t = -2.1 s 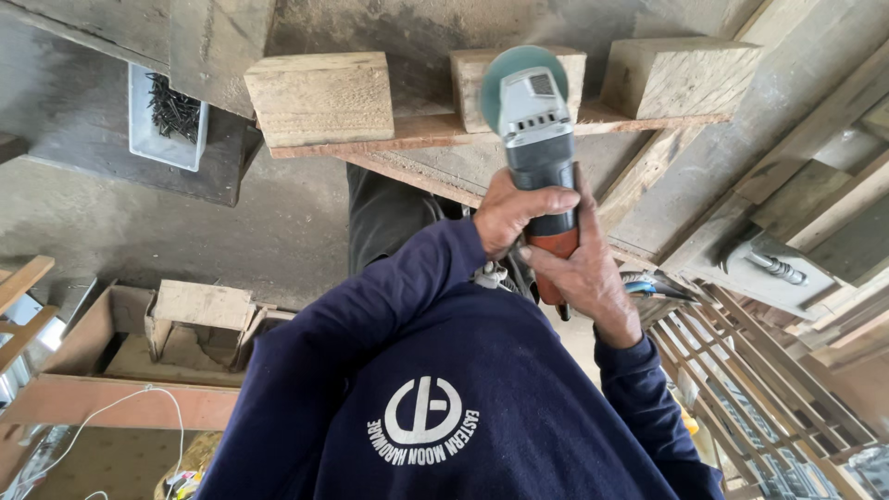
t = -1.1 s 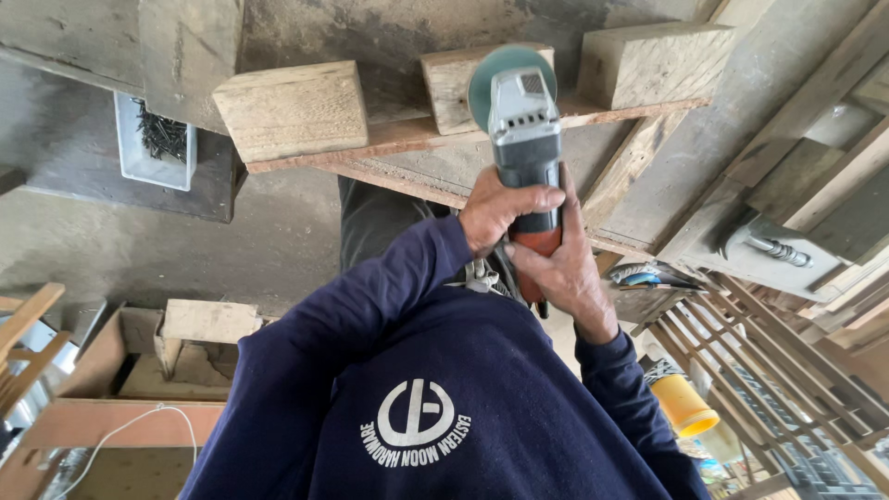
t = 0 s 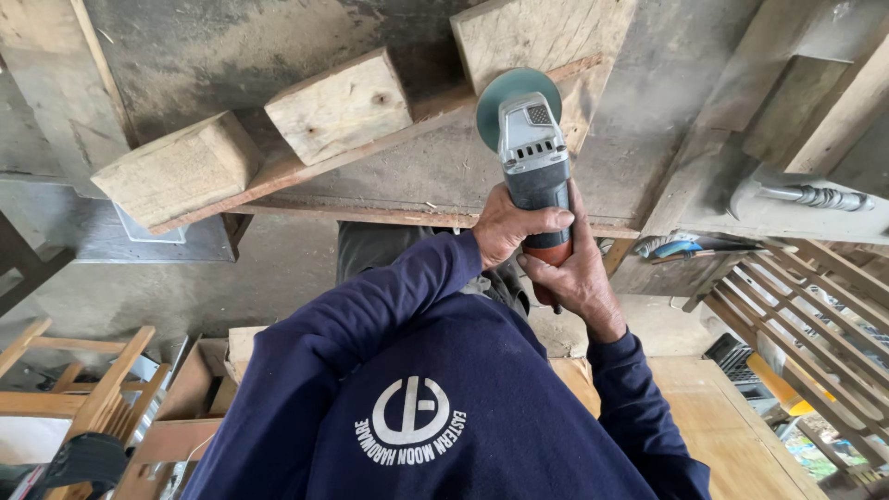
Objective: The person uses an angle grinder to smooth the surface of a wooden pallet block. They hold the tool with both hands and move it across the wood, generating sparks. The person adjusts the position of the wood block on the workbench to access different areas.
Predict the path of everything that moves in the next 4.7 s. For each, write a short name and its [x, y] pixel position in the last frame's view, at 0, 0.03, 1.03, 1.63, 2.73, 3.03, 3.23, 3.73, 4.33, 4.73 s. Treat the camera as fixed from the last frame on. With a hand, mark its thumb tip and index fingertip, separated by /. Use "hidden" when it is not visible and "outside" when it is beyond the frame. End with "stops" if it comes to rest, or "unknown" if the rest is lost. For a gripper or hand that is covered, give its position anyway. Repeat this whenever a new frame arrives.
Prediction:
angle grinder with green disc: [536, 178] [540, 176] [605, 147] [669, 152] [599, 166] [628, 153] [652, 156] [529, 171] [604, 140] [534, 163]
left hand: [564, 219]/[567, 198] [568, 218]/[571, 197] [635, 188]/[634, 166] [696, 189]/[689, 175] [627, 207]/[626, 189] [656, 194]/[654, 175] [673, 201]/[670, 181] [563, 210]/[560, 191] [624, 185]/[628, 164] [570, 199]/[570, 178]
right hand: [525, 260]/[572, 179] [528, 258]/[576, 177] [584, 230]/[641, 150] [631, 231]/[684, 165] [578, 246]/[630, 170] [597, 232]/[655, 162] [610, 239]/[676, 165] [528, 259]/[570, 173] [571, 227]/[639, 150] [529, 254]/[575, 162]

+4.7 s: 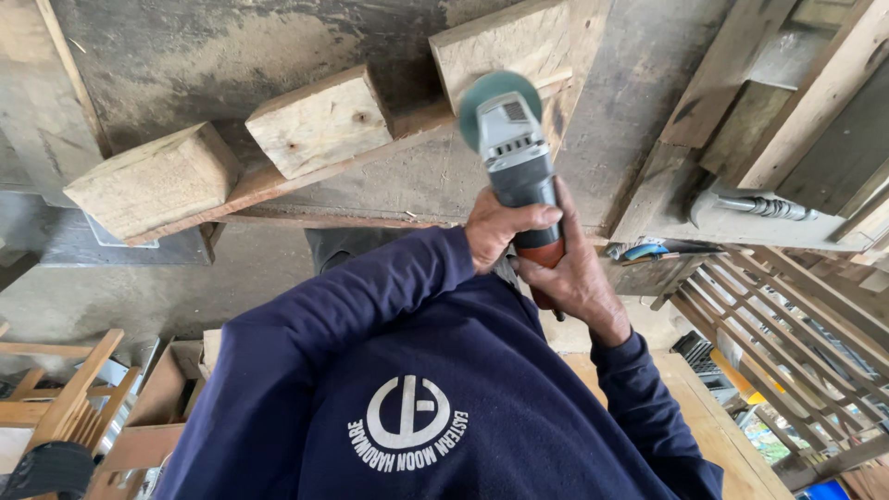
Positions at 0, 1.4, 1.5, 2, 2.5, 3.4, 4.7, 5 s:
angle grinder with green disc: [520, 178] [505, 163] [500, 163] [494, 178] [515, 151] [556, 141] [605, 145] [615, 133]
left hand: [554, 215]/[554, 193] [536, 207]/[537, 192] [536, 204]/[538, 190] [530, 197]/[529, 181] [549, 197]/[549, 182] [590, 181]/[585, 163] [643, 167]/[634, 153] [647, 173]/[637, 162]
right hand: [513, 267]/[559, 177] [502, 266]/[543, 177] [501, 262]/[543, 170] [494, 260]/[529, 166] [512, 253]/[550, 166] [541, 238]/[586, 150] [590, 224]/[641, 139] [597, 224]/[646, 137]

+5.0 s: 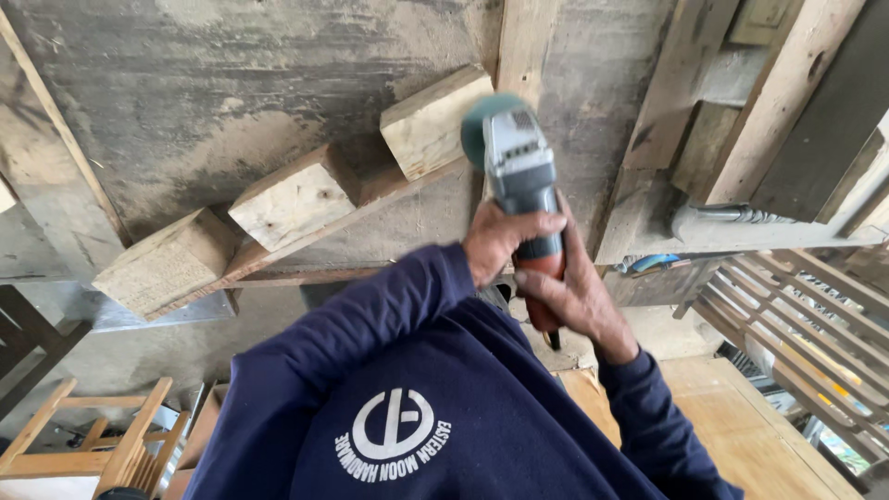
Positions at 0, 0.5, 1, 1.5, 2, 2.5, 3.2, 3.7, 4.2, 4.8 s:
angle grinder with green disc: [525, 190] [520, 205] [521, 181] [523, 207] [509, 215] [458, 229] [435, 209] [487, 227] [461, 259] [299, 322]
left hand: [555, 225]/[555, 211] [556, 228]/[555, 214] [553, 222]/[551, 209] [547, 249]/[546, 233] [535, 247]/[538, 231] [490, 246]/[493, 228] [470, 236]/[473, 220] [512, 270]/[520, 244] [485, 294]/[492, 263] [318, 354]/[329, 327]
right hand: [520, 275]/[557, 189] [514, 287]/[554, 199] [516, 276]/[553, 193] [510, 294]/[549, 220] [497, 302]/[541, 220] [461, 303]/[493, 213] [454, 293]/[478, 203] [493, 308]/[530, 228] [454, 336]/[489, 260] [309, 389]/[332, 320]

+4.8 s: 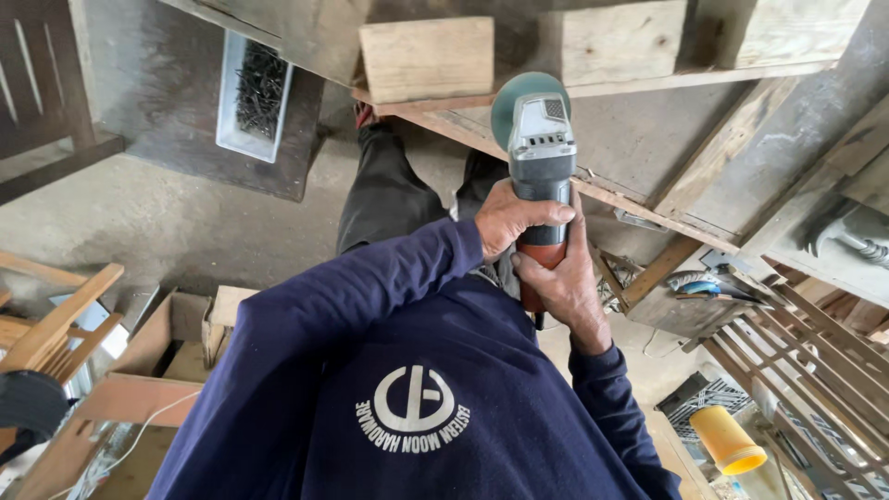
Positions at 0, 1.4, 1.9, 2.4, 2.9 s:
angle grinder with green disc: [540, 178] [475, 170] [524, 164] [393, 155] [425, 148]
left hand: [565, 215]/[571, 195] [498, 204]/[505, 184] [539, 201]/[551, 189] [416, 186]/[424, 172] [447, 181]/[456, 167]
right hand: [516, 254]/[562, 193] [456, 244]/[507, 173] [486, 241]/[535, 190] [395, 244]/[432, 159] [414, 234]/[465, 156]

